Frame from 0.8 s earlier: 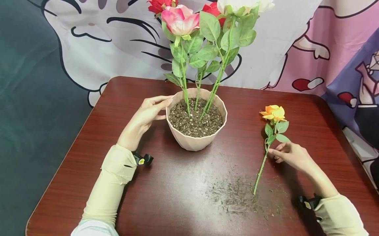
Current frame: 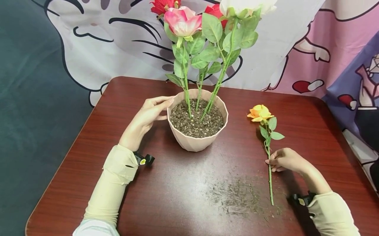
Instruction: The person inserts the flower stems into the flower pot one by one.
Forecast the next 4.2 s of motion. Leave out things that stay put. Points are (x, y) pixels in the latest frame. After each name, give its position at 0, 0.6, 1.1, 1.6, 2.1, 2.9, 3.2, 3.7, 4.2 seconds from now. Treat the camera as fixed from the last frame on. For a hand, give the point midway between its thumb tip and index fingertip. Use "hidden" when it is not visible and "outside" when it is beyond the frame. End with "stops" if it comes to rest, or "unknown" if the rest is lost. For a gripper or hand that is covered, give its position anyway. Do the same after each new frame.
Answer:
orange-yellow rose with green stem: (268, 146) (286, 130) (309, 105) (301, 69) (221, 76) (197, 76) (194, 75) (197, 75) (190, 78)
right hand: (268, 165) (278, 147) (289, 118) (265, 88) (208, 95) (191, 100) (191, 98) (192, 98) (192, 103)

